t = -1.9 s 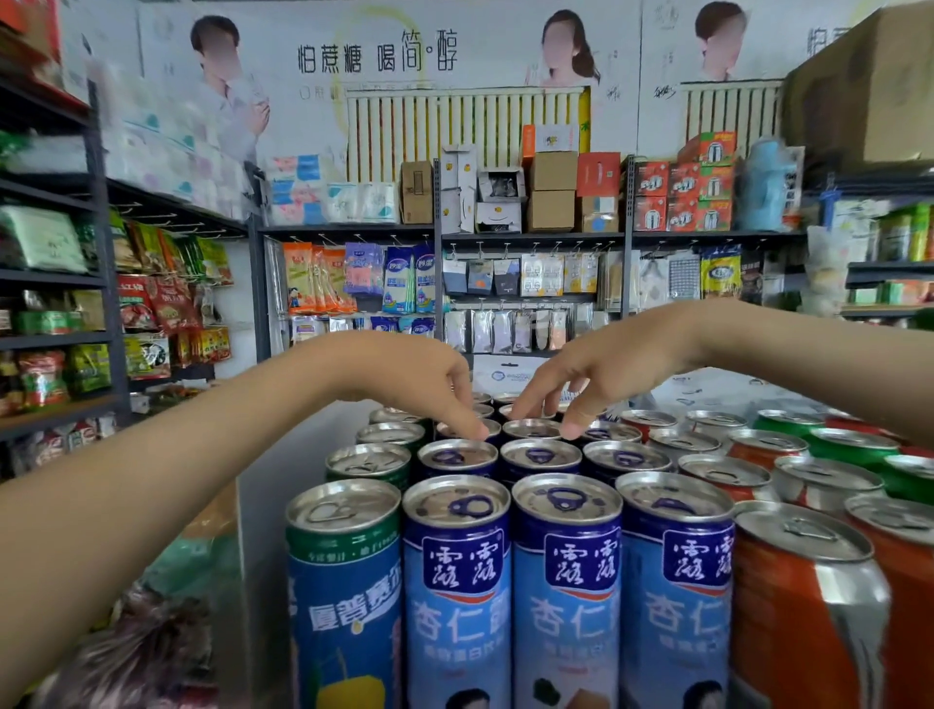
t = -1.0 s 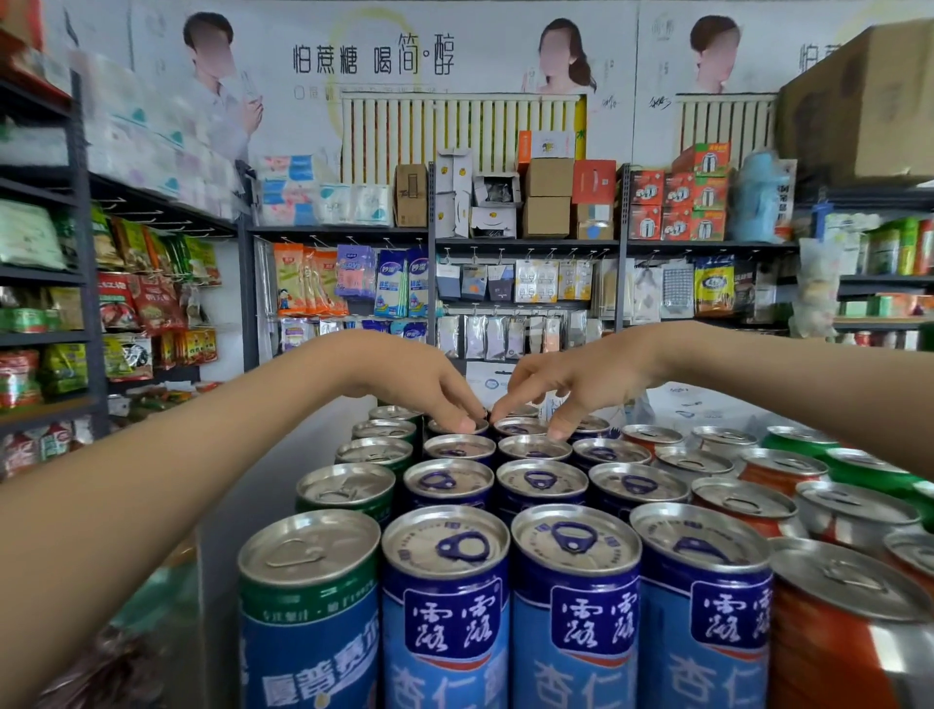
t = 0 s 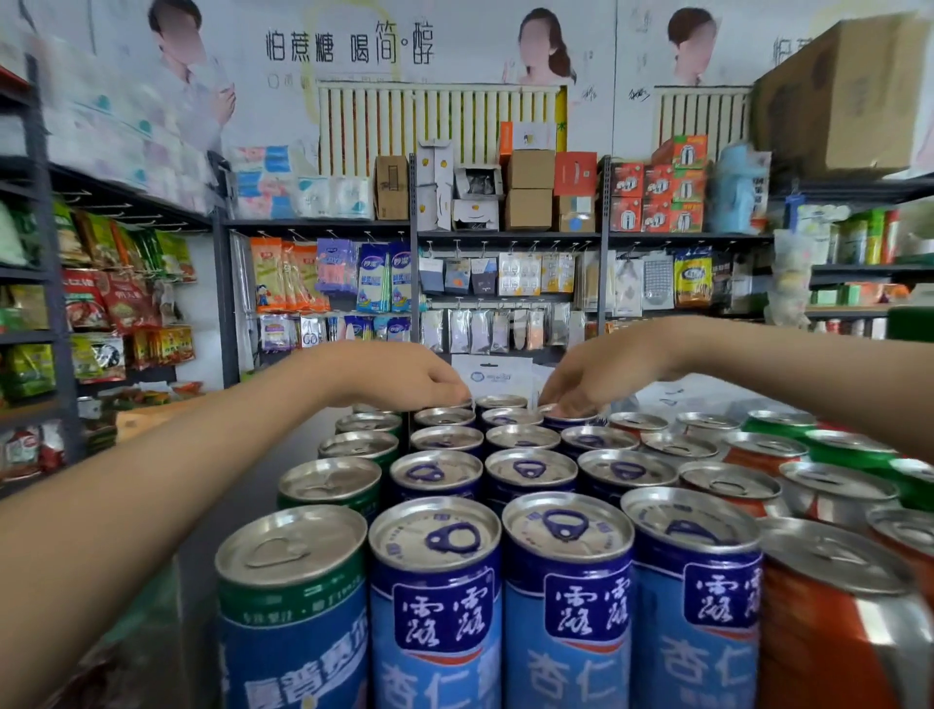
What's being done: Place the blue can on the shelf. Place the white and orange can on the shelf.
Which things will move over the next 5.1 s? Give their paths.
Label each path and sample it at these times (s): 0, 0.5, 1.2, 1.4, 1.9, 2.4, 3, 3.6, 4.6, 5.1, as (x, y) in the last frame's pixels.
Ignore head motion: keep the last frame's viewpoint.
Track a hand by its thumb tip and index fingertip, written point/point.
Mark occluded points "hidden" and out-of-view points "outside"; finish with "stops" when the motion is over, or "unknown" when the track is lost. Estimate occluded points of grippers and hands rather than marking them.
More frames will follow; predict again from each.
white and orange can: (839, 626) (839, 626) (811, 652) (793, 622) (793, 647) (754, 631) (790, 651) (808, 680) stops
white and orange can: (908, 563) (908, 563) (847, 583) (832, 579) (842, 598) (836, 595) (919, 641) outside stops
left hand: (472, 393)/(475, 401) (584, 417)/(577, 389) outside outside/(929, 575) outside/(829, 515) (913, 572)/(747, 575) outside/(810, 570) (847, 460)/(801, 441) (755, 515)/(713, 470) unknown
right hand: (549, 410)/(538, 403) (641, 402)/(608, 378) outside outside outside outside/(912, 504) outside/(883, 511) outside/(899, 440) (874, 515)/(760, 476) unknown

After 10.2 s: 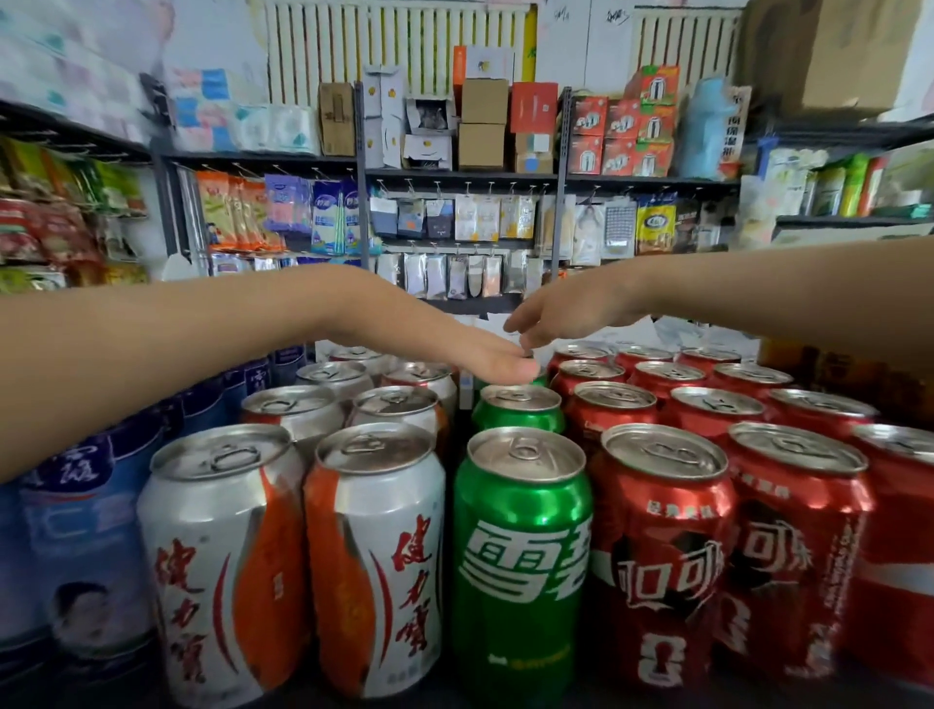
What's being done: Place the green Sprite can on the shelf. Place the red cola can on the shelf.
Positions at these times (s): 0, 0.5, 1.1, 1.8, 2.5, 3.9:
red cola can: (660, 558) (660, 558) (660, 558) (660, 558) (648, 545) (631, 537)
right hand: (522, 338)/(507, 324) (517, 346)/(500, 341) (511, 352)/(494, 354) (529, 326)/(508, 308) (731, 483)/(748, 435) outside/(874, 419)

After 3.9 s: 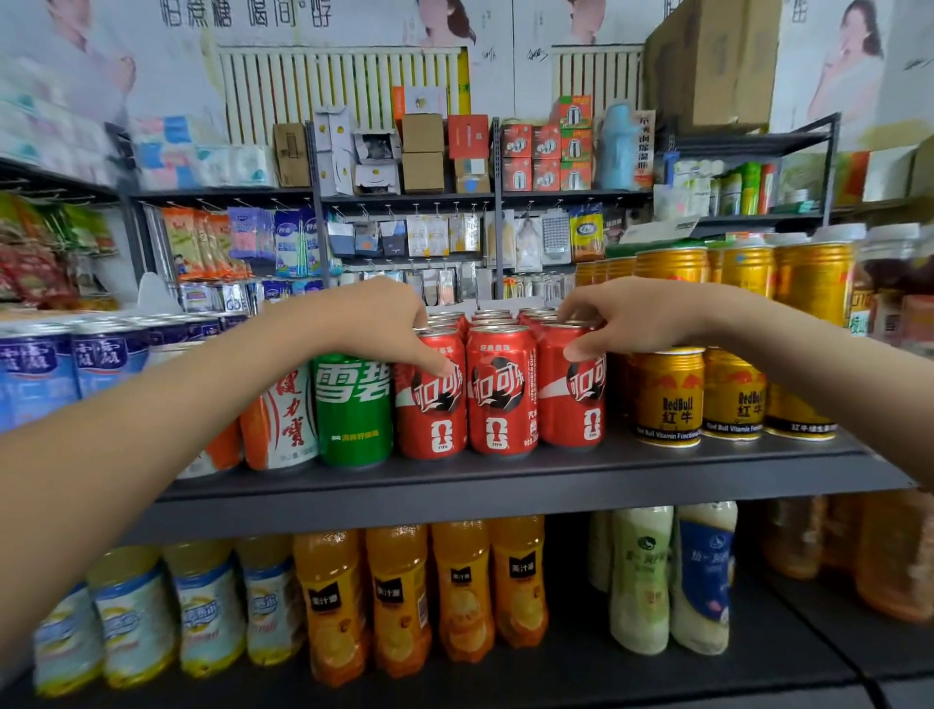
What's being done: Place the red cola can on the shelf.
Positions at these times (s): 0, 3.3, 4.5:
left hand: (459, 369)/(415, 334) (437, 321)/(447, 320) (451, 322)/(442, 330)
right hand: (559, 351)/(553, 316) (500, 336)/(478, 330) (543, 333)/(542, 324)

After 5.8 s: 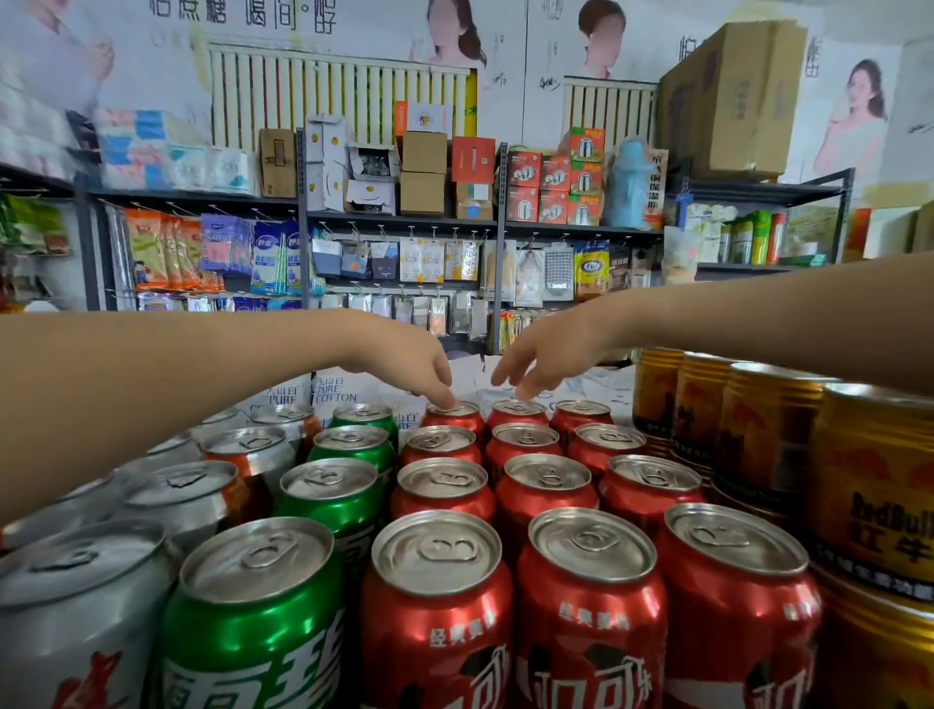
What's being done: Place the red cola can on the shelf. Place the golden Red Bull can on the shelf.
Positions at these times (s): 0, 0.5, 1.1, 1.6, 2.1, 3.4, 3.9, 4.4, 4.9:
golden Red Bull can: (880, 658) (880, 658) (880, 658) (880, 658) (880, 658) (903, 666) (879, 659) (857, 648) (893, 665)
golden Red Bull can: (879, 490) (879, 490) (879, 490) (879, 490) (879, 490) (875, 475) (860, 468) (835, 458) (863, 471)
left hand: (460, 400)/(449, 389) (469, 416)/(455, 416) (505, 410)/(497, 393) (511, 408)/(496, 395) (560, 368)/(534, 358) outside/(854, 592) outside/(877, 644) outside/(810, 619) outside/(820, 643)
right hand: (515, 394)/(492, 377) (506, 420)/(509, 411) (584, 422)/(557, 400) (583, 421)/(567, 413) (599, 331)/(561, 317) outside outside outside outside

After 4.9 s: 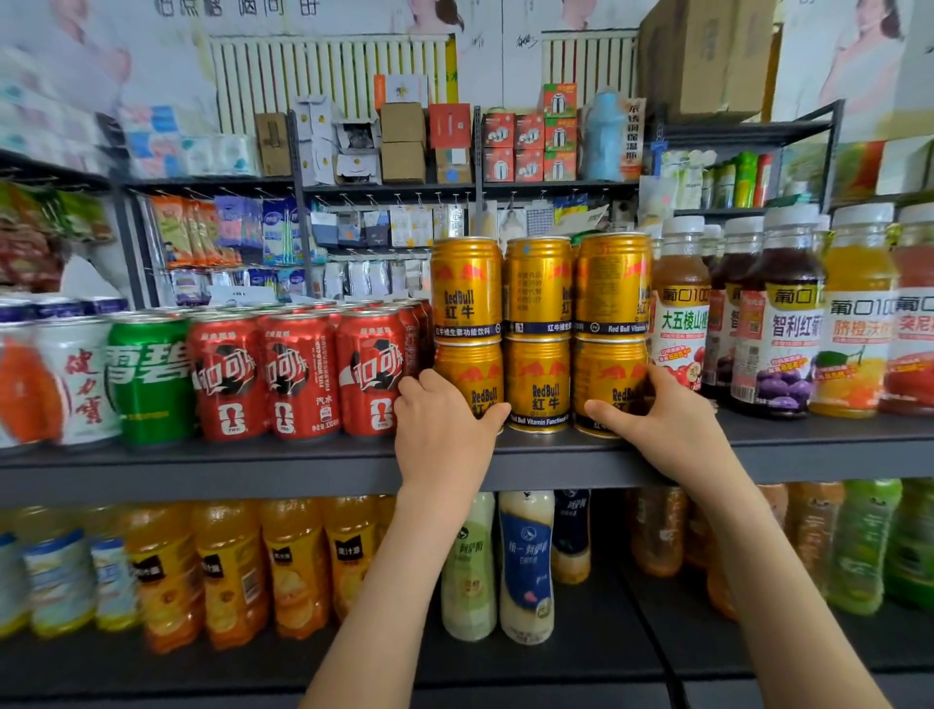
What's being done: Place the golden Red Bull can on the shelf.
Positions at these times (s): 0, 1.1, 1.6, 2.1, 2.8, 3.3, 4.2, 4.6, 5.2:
left hand: (506, 395)/(436, 375) (485, 403)/(441, 366) (475, 400)/(418, 334) (479, 404)/(423, 312) (486, 408)/(418, 315) (462, 348)/(412, 271) (491, 260)/(446, 236) (486, 342)/(431, 270) (499, 397)/(421, 317)
right hand: (586, 400)/(616, 367) (511, 407)/(572, 354) (498, 395)/(563, 361) (499, 401)/(563, 356) (503, 406)/(567, 359) (551, 337)/(594, 280) (506, 250)/(512, 222) (552, 237)/(568, 184) (585, 387)/(619, 337)

